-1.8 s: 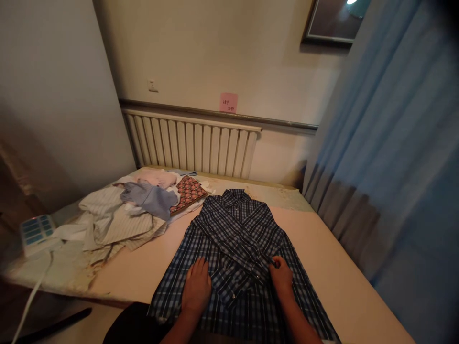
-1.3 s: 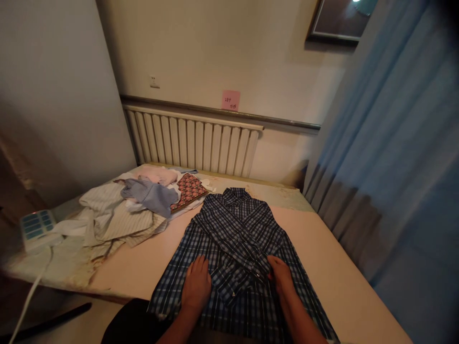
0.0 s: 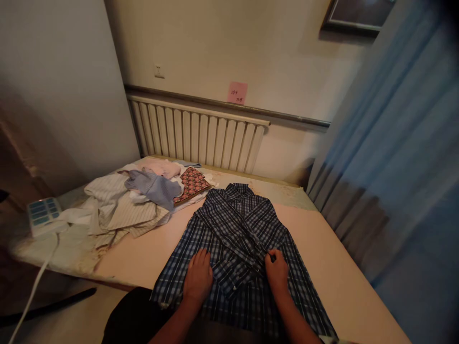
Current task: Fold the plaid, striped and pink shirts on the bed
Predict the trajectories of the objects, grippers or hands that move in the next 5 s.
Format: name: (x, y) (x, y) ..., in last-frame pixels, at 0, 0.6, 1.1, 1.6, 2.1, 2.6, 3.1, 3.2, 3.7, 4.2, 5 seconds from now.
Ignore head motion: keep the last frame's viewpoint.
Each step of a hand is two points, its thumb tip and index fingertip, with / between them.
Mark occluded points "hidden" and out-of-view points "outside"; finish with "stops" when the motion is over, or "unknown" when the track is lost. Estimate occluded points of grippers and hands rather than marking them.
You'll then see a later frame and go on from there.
right hand: (269, 254)/(268, 254) (274, 259)/(274, 253) (252, 265)/(250, 266) (258, 257)/(252, 259) (262, 243)/(259, 246) (256, 234)/(256, 237) (253, 235)/(254, 238) (255, 234)/(254, 238) (253, 236)/(254, 239) (255, 240)/(253, 240) (254, 241)/(256, 242)

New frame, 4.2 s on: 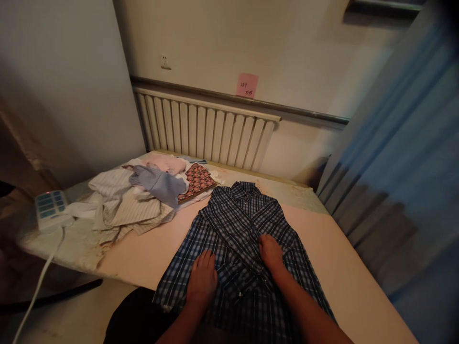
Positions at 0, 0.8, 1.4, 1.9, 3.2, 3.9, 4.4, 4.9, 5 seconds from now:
right hand: (262, 243)/(261, 243) (261, 244)/(263, 245) (267, 242)/(265, 244) (272, 240)/(269, 243) (316, 276)/(314, 271) (331, 324)/(331, 326) (341, 335)/(338, 342) unknown

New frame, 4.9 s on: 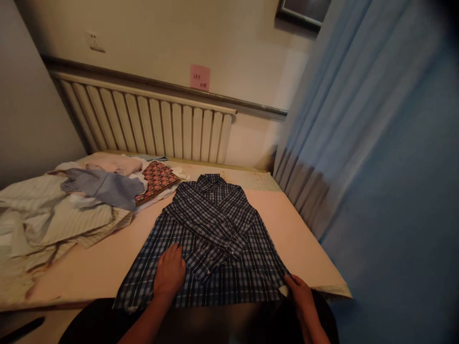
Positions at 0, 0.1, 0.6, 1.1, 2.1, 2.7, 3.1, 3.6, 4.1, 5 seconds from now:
dark blue plaid shirt: (209, 236) (209, 236) (207, 237) (199, 236) (199, 238) (199, 236) (199, 237) (199, 237) (199, 237) (198, 241)
left hand: (180, 258)/(182, 248) (180, 258)/(182, 247) (179, 258)/(182, 248) (179, 259)/(181, 248) (180, 259)/(182, 248) (180, 258)/(183, 247) (180, 258)/(183, 247) (179, 259)/(182, 248) (180, 256)/(181, 249) (127, 283)/(123, 286)

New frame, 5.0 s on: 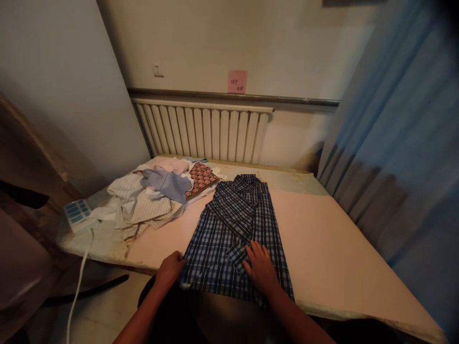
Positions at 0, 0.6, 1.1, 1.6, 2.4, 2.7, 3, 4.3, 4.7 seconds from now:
dark blue plaid shirt: (238, 236) (240, 235) (247, 233) stops
left hand: (183, 260)/(181, 262) (199, 254)/(201, 249) (241, 262)/(245, 244) unknown
right hand: (245, 261)/(246, 247) (244, 261)/(245, 247) (247, 261)/(246, 247) (250, 261)/(247, 251) (264, 266)/(258, 251) (271, 276)/(265, 273) (262, 280)/(256, 277) (260, 291)/(252, 292) (259, 295)/(252, 292)

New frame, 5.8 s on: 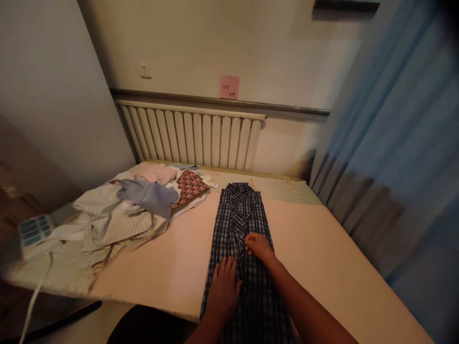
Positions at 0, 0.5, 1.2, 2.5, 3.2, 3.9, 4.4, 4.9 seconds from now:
right hand: (247, 241)/(244, 244) (232, 227)/(234, 229) (243, 227)/(242, 229) (250, 237)/(246, 237) (248, 238)/(245, 240) (248, 237)/(244, 237) (235, 227)/(236, 230) (235, 224)/(236, 228)

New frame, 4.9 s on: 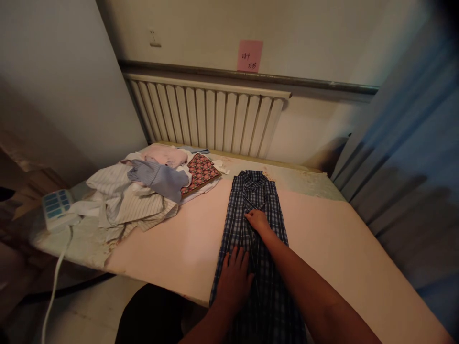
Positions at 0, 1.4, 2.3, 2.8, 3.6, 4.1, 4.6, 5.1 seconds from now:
right hand: (247, 214)/(248, 218) (252, 217)/(251, 215) (263, 241)/(258, 229) (280, 275)/(272, 261) stops

